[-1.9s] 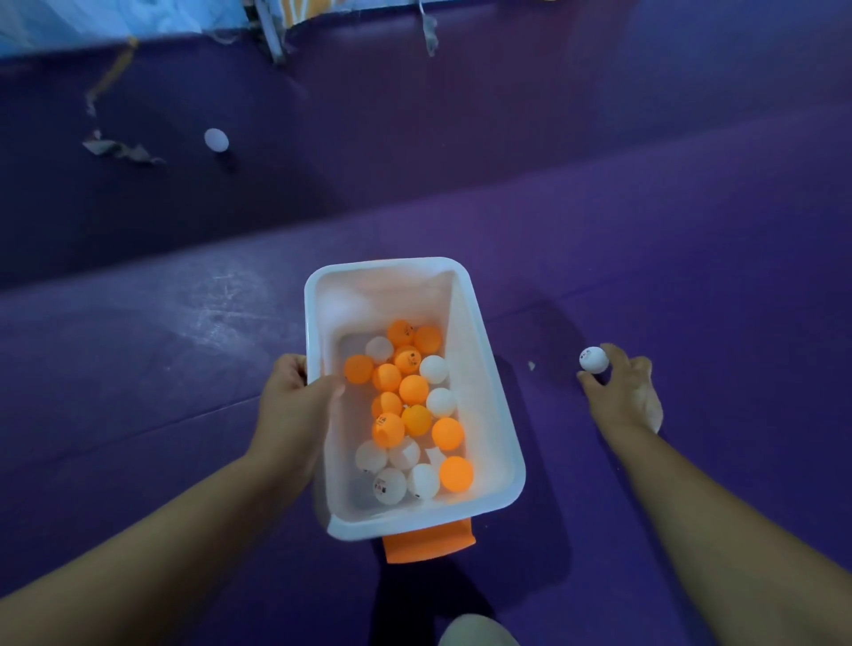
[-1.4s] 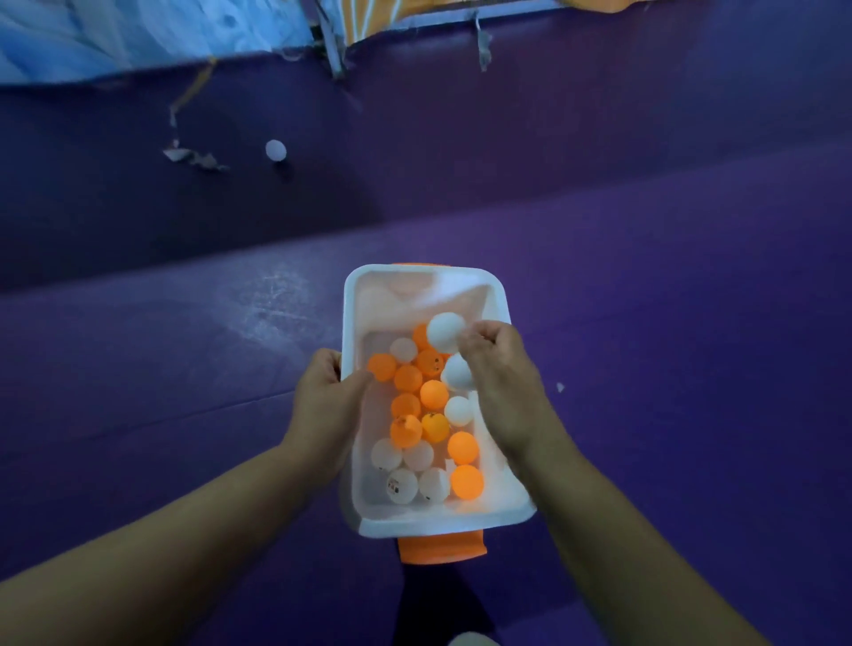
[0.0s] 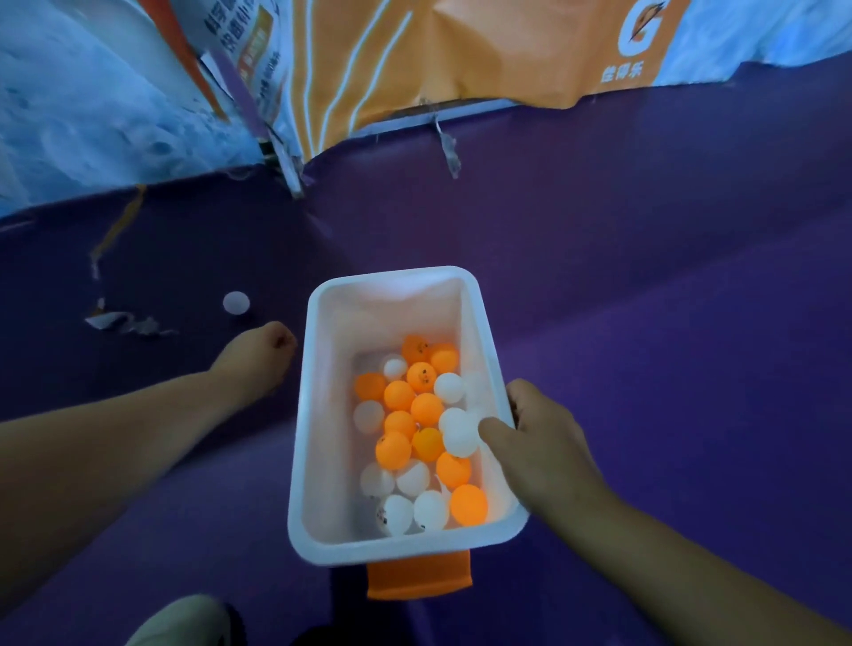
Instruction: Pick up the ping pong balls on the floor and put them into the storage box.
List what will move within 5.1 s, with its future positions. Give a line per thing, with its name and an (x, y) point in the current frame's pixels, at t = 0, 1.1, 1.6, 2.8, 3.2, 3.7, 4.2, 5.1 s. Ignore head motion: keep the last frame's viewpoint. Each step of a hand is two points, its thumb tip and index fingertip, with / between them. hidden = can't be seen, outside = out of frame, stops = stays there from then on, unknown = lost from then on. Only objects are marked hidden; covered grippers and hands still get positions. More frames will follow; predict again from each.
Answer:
white plastic storage box with orange latches: (403, 416) (422, 278) outside hidden hidden hidden hidden outside
white ping pong ball: (236, 302) (433, 284) outside hidden hidden hidden hidden outside
left hand: (288, 342)/(293, 351) (413, 222)/(397, 192) outside unknown
right hand: (483, 415)/(492, 419) (489, 297)/(497, 304) outside unknown

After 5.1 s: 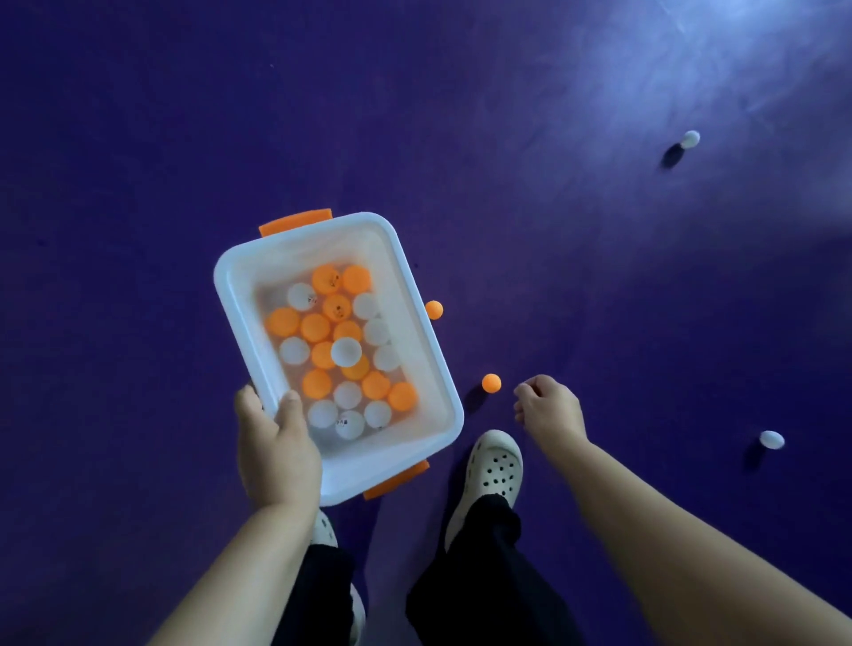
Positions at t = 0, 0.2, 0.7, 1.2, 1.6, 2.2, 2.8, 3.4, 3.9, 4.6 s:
white plastic storage box with orange latches: (339, 354) (362, 344) (380, 312) (341, 298) (348, 298) (464, 325) (554, 345) (704, 360) (727, 369) (762, 319)
white ping pong ball: (346, 352) (369, 343) (383, 311) (339, 304) (338, 302) (451, 325) (543, 346) (702, 359) (724, 368) (758, 321)
orange ping pong ball: (491, 384) (491, 384) (482, 382) (451, 336) (419, 288) hidden hidden hidden hidden hidden
orange ping pong ball: (434, 309) (434, 309) (434, 309) (434, 309) (426, 258) hidden hidden hidden hidden hidden
white ping pong ball: (771, 440) (771, 440) (771, 440) (771, 440) (771, 440) (771, 440) (771, 440) (756, 437) (744, 434) (723, 333)
left hand: (284, 389)/(270, 385) (321, 373)/(316, 372) (336, 309)/(331, 311) (290, 295)/(281, 291) (299, 294)/(295, 291) (418, 307)/(416, 297) (511, 325)/(505, 320) (673, 336)/(673, 340) (700, 343)/(705, 347) (740, 299)/(730, 292)
right hand: (526, 389)/(516, 398) (500, 382)/(496, 391) (468, 382)/(481, 373) (427, 311)/(435, 295) (411, 259)/(419, 267) (541, 298)/(529, 309) (644, 353)/(635, 352) (760, 434)/(760, 426) (756, 441)/(755, 431) (788, 335)/(791, 333)

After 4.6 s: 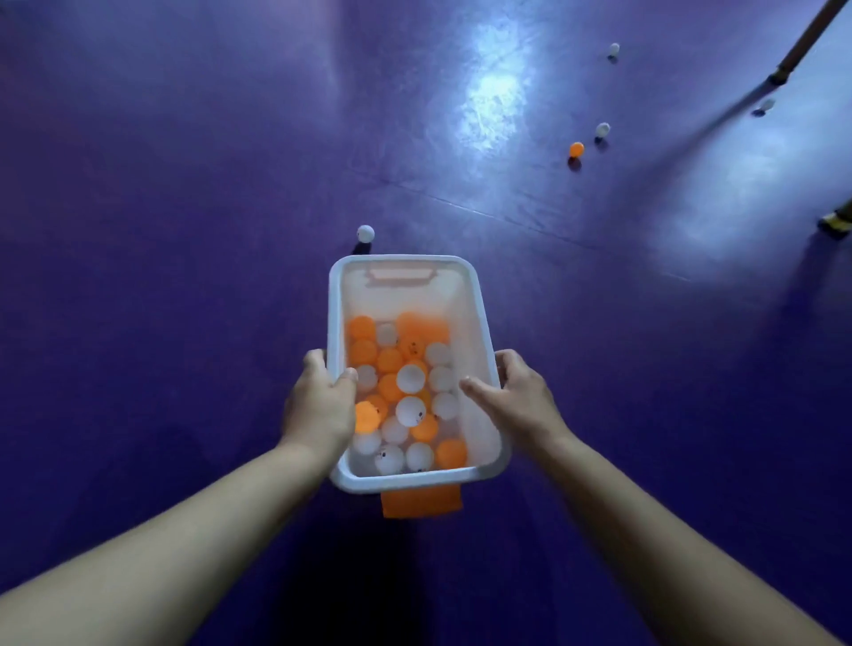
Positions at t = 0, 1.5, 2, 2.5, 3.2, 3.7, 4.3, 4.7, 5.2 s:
white plastic storage box with orange latches: (414, 373) (459, 219) (462, 211) (491, 181) (503, 135) (520, 108) (540, 115) (547, 112) (506, 87)
white ping pong ball: (410, 378) (458, 219) (461, 212) (484, 179) (493, 132) (510, 102) (530, 109) (537, 107) (497, 86)
white ping pong ball: (410, 412) (445, 223) (446, 215) (470, 181) (489, 132) (519, 70) (558, 71) (567, 68) (516, 45)
white ping pong ball: (365, 234) (370, 235) (453, 177) (480, 161) (474, 126) (496, 106) hidden hidden hidden
orange ping pong ball: (575, 149) (575, 149) (575, 149) (575, 149) (575, 149) (575, 149) (573, 148) (570, 122) (565, 84)
white ping pong ball: (603, 131) (603, 131) (603, 131) (603, 131) (603, 131) (603, 131) (603, 131) (601, 126) (571, 76)
left hand: (349, 364)/(340, 361) (366, 218)/(374, 219) (457, 151)/(451, 158) (461, 162)/(458, 159) (473, 100)/(471, 118) (494, 86)/(492, 101) (511, 92)/(508, 109) (518, 88)/(515, 105) (476, 74)/(476, 86)
right hand: (463, 376)/(479, 368) (495, 225)/(493, 226) (493, 221)/(490, 219) (523, 196)/(528, 199) (543, 140)/(546, 145) (571, 98)/(565, 124) (575, 151)/(570, 147) (601, 134)/(588, 121) (562, 58)/(565, 75)

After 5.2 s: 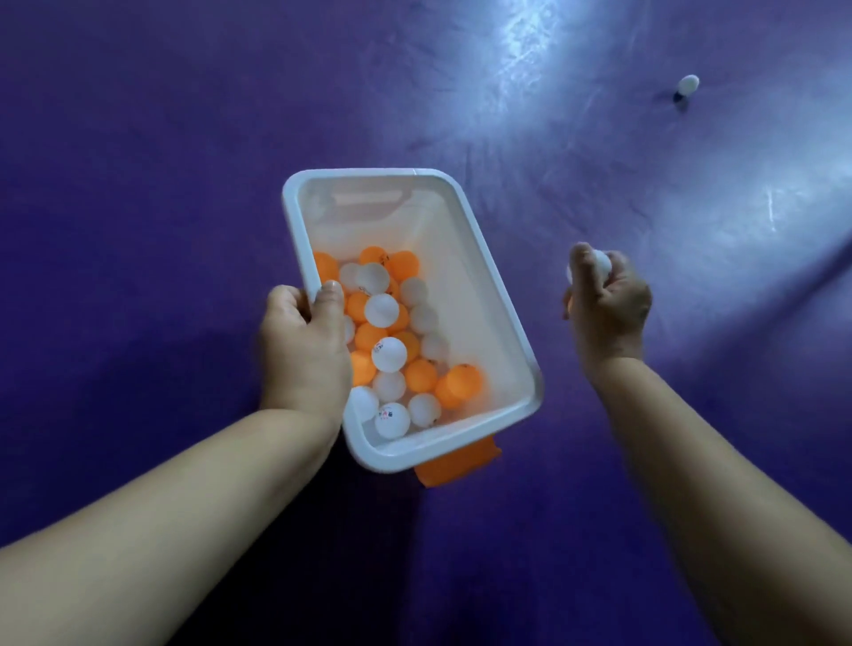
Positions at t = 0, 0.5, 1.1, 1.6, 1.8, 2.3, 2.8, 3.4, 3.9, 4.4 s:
white plastic storage box with orange latches: (406, 317) outside hidden hidden hidden hidden hidden outside outside outside
white ping pong ball: (389, 353) outside hidden hidden hidden hidden hidden hidden hidden hidden
orange ping pong ball: (568, 306) (144, 308) hidden hidden hidden hidden hidden hidden hidden hidden
white ping pong ball: (592, 266) (191, 202) hidden hidden hidden hidden hidden hidden hidden hidden
white ping pong ball: (688, 85) (688, 85) (688, 85) (688, 85) (688, 85) (688, 85) (688, 85) (688, 85) (688, 85) (721, 86)
right hand: (579, 242)/(575, 275) outside/(292, 114) unknown

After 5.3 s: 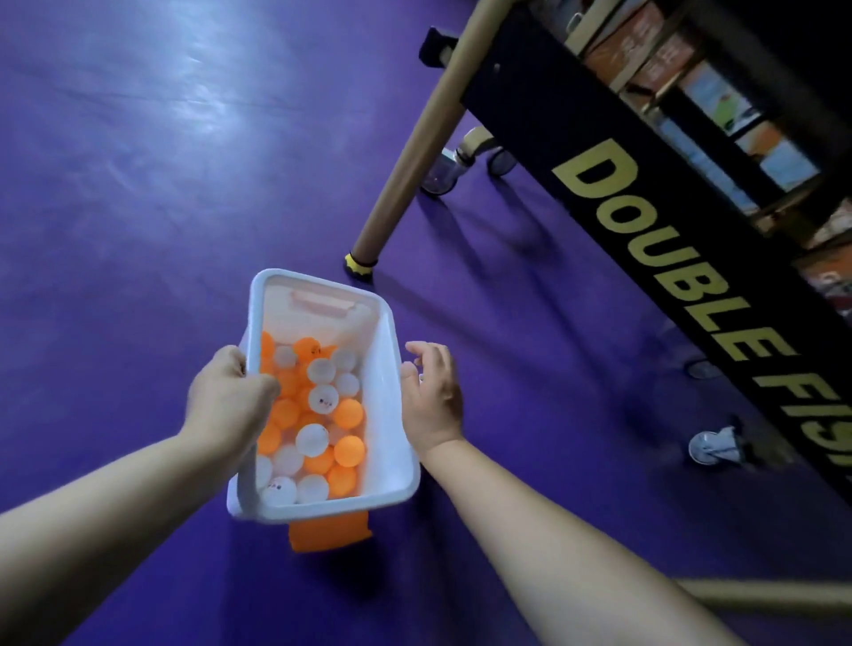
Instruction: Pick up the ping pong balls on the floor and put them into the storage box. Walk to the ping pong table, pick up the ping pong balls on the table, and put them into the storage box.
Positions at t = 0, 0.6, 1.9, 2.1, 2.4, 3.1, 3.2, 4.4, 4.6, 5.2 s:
white plastic storage box with orange latches: (324, 400) (333, 389) (80, 295) outside hidden hidden hidden hidden hidden hidden
left hand: (265, 387)/(262, 378) (287, 380)/(284, 368) outside outside unknown
right hand: (411, 364)/(406, 352) (422, 380)/(417, 358) (218, 245)/(213, 241) (30, 167)/(21, 151) unknown

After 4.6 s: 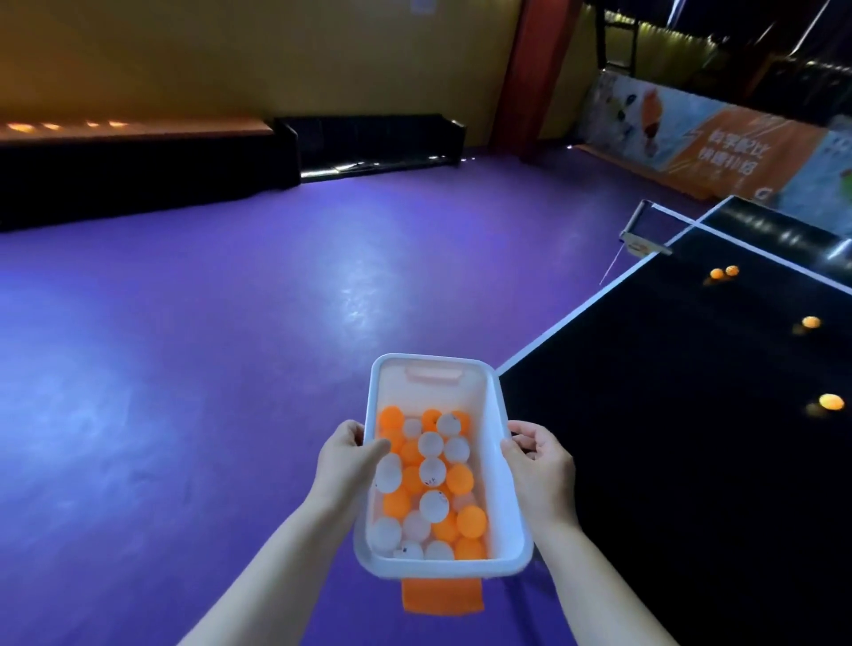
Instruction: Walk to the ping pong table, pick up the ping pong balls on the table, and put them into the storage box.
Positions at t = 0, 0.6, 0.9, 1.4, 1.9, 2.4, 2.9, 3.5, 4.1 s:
white plastic storage box with orange latches: (439, 466) (337, 312) (360, 249) (407, 204) (460, 191) (542, 209) (612, 218) (666, 246) (719, 282)
left hand: (385, 447)/(374, 448) (301, 297)/(290, 296) (330, 236)/(322, 234) (384, 194)/(380, 196) (448, 183)/(443, 179) (534, 200)/(529, 192) (604, 210)/(603, 204) (665, 240)/(667, 237) (722, 274)/(725, 275)
right hand: (505, 444)/(504, 432) (384, 306)/(386, 293) (399, 251)/(404, 239) (439, 203)/(445, 196) (485, 195)/(494, 189) (563, 220)/(572, 215) (633, 228)/(642, 224) (690, 256)/(698, 258) (762, 305)/(757, 307)

